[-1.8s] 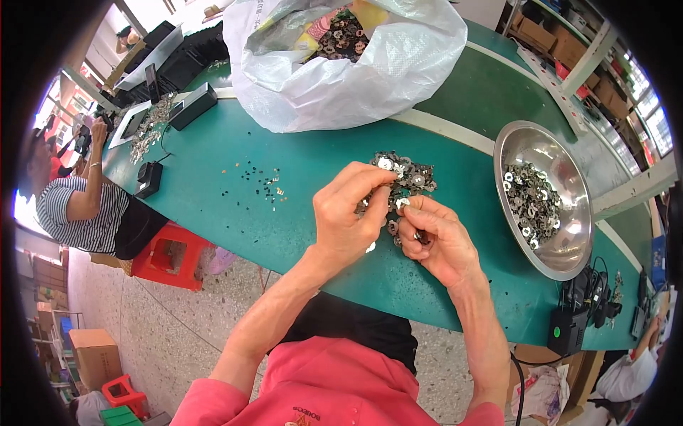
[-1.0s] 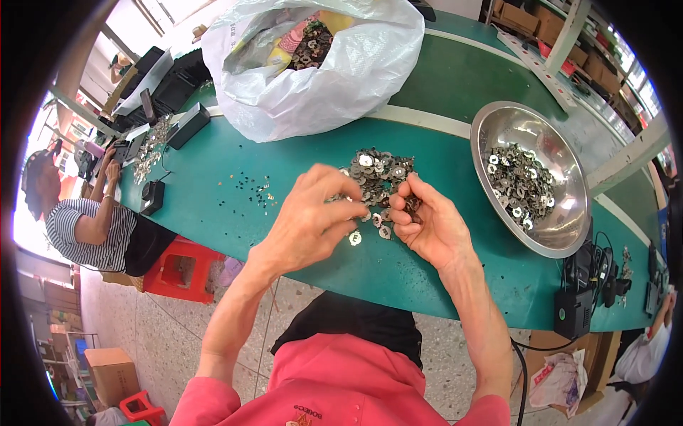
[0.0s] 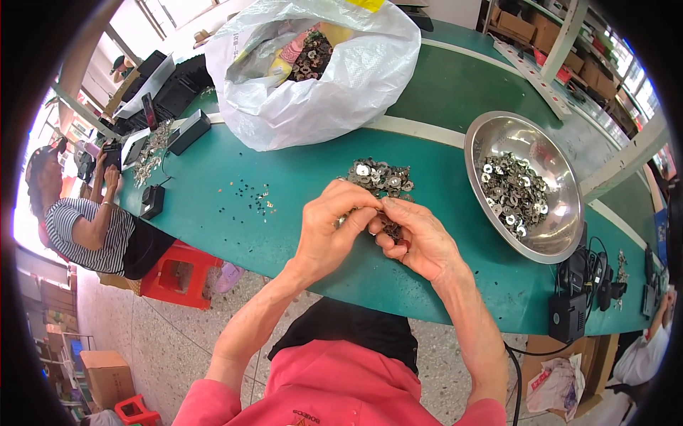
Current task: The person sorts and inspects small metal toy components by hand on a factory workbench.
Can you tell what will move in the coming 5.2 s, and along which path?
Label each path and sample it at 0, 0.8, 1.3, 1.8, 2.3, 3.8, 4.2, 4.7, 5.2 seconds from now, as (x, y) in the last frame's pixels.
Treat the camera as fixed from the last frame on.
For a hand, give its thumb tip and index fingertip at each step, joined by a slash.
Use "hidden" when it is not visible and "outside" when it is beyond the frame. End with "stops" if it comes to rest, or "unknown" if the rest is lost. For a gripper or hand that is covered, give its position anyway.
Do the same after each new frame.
left hand: (372, 216)/(377, 209) (340, 241)/(346, 229) (353, 221)/(357, 214) (368, 209)/(376, 206) (336, 241)/(346, 230) (345, 221)/(348, 213) (363, 212)/(366, 208) (364, 209)/(369, 202) (375, 217)/(380, 206)
right hand: (389, 197)/(376, 214) (394, 194)/(385, 209) (385, 200)/(372, 215) (389, 196)/(373, 212) (389, 201)/(384, 205) (396, 195)/(385, 207) (380, 213)/(378, 213) (387, 207)/(384, 210) (394, 194)/(382, 207)

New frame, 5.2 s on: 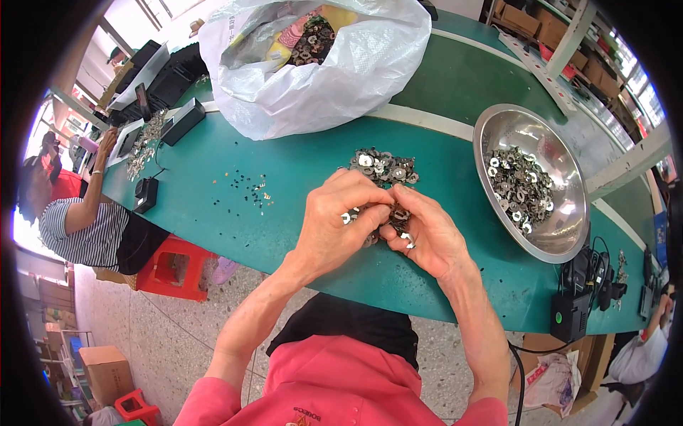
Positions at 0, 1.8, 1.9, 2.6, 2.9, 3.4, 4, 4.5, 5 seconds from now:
handful of small metal discs: (400, 223) (412, 213) (412, 216) (408, 217) (406, 218) (403, 218) (406, 228) (511, 171) (526, 157)
left hand: (380, 210)/(385, 199) (362, 216)/(365, 206) (361, 215)/(363, 206) (350, 198)/(347, 189) (350, 202)/(349, 191) (352, 204)/(349, 194) (399, 218)/(405, 205) (341, 166)/(342, 155) (346, 173)/(348, 161)
right hand: (399, 187)/(387, 200) (384, 211)/(380, 216) (383, 214)/(380, 218) (366, 224)/(370, 219) (367, 223)/(374, 221) (372, 213)/(376, 221) (402, 194)/(387, 193) (516, 135)/(496, 137) (534, 131)/(522, 125)

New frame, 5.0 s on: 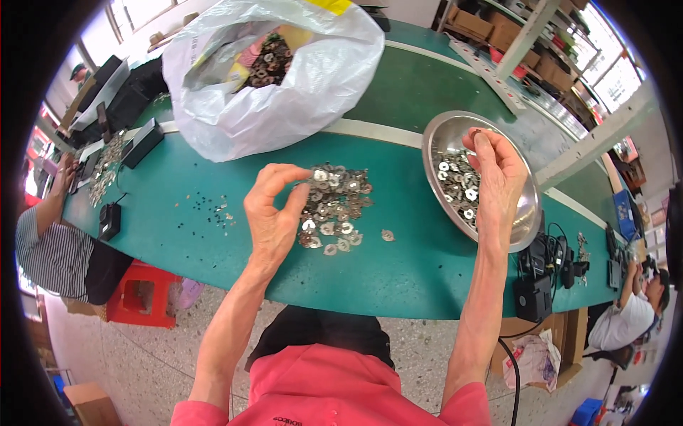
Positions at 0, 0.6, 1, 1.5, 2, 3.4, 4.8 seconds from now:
handful of small metal discs: hidden hidden hidden hidden hidden (375, 204) (386, 226)
left hand: (304, 188)/(305, 177) (312, 192)/(313, 174) (331, 183)/(329, 166) (331, 199)/(337, 185) (342, 220)/(348, 205) (343, 224)/(348, 217) (346, 239)/(348, 230)
right hand: (482, 135)/(471, 130) (376, 214)/(376, 192) (349, 233)/(348, 224) (366, 219)/(366, 208) (362, 218)/(364, 212) (379, 199)/(374, 198) (370, 228)/(370, 221)

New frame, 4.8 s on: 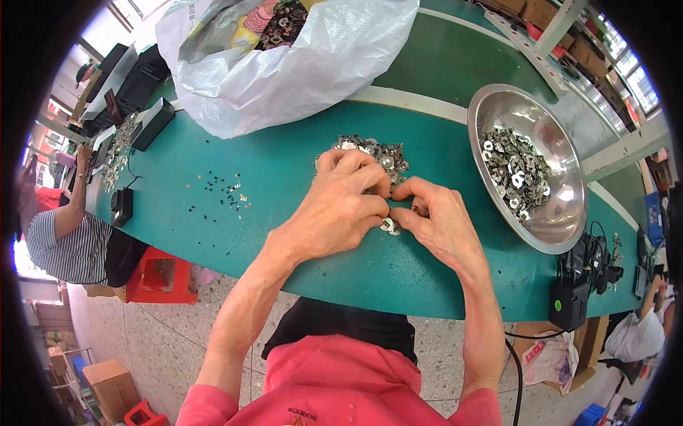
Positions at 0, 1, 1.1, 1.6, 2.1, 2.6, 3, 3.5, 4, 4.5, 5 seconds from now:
handful of small metal discs: (420, 210) (406, 216) (413, 213) (447, 215) (432, 217) (410, 209) (418, 212) (406, 215) hidden hidden hidden
left hand: (375, 223)/(378, 214) (386, 199)/(387, 190) (394, 199)/(398, 188) (393, 239)/(402, 228) (376, 196)/(379, 182) (378, 200)/(391, 184) (350, 219)/(355, 213) (322, 213)/(328, 205) (322, 235)/(331, 225) (314, 222)/(315, 212) (308, 213)/(310, 206)
right hand: (403, 212)/(402, 204) (404, 185)/(387, 188) (411, 178)/(395, 182) (424, 223)/(427, 216) (414, 195)/(411, 198) (412, 168)/(397, 193) (409, 173)/(398, 197) (370, 213)/(367, 216) (356, 235)/(368, 225) (359, 232)/(368, 226) (354, 234)/(361, 225)

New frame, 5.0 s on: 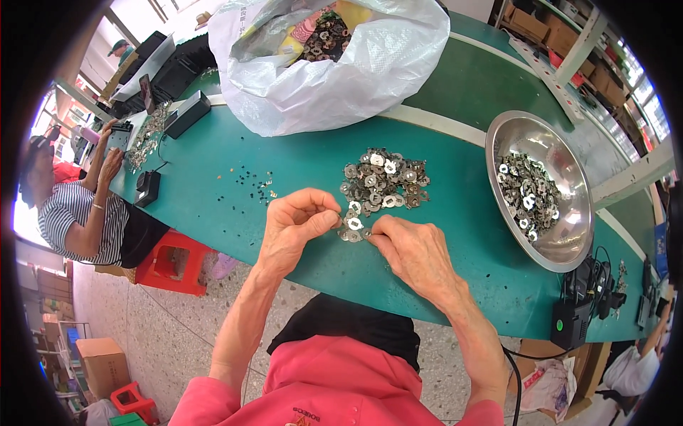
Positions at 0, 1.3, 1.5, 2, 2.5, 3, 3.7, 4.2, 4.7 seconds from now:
left hand: (335, 215)/(336, 209) (340, 240)/(346, 226) (342, 238)/(345, 229) (333, 225)/(333, 219) (335, 226)/(337, 218) (347, 234)/(354, 219) (344, 235)/(355, 222) (345, 231)/(356, 216) (359, 232)/(370, 217)
right hand: (374, 240)/(381, 233) (369, 236)/(376, 227) (366, 244)/(378, 238) (382, 233)/(387, 232) (371, 245)/(376, 237) (400, 209)/(396, 219) (363, 245)/(372, 234) (385, 223)/(384, 229) (380, 228)/(376, 220)

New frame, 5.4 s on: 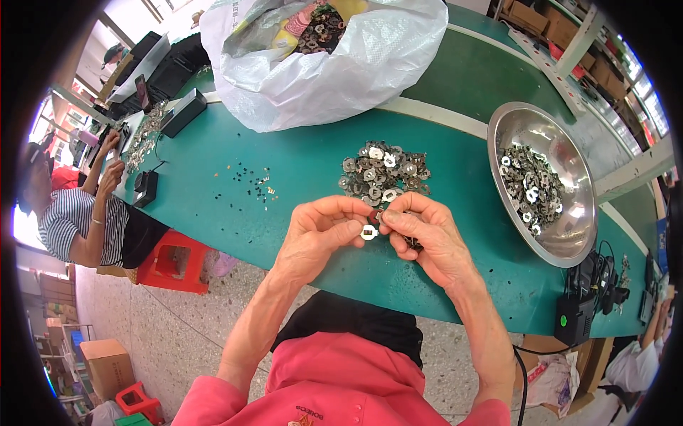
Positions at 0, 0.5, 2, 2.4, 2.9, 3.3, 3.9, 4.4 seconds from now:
handful of small metal discs: (412, 241) (409, 229) (418, 233) (413, 229) (407, 225) (551, 165) hidden hidden
left hand: (359, 223)/(367, 209) (358, 225)/(363, 217) (360, 184)/(366, 169) (342, 193)/(349, 179) stops
right hand: (389, 212)/(387, 217) (384, 220)/(378, 220) (407, 195)/(396, 211) (372, 223)/(380, 211) (387, 216)/(389, 215) (535, 148)/(540, 146) (377, 194)/(375, 178) (386, 201)/(386, 194)

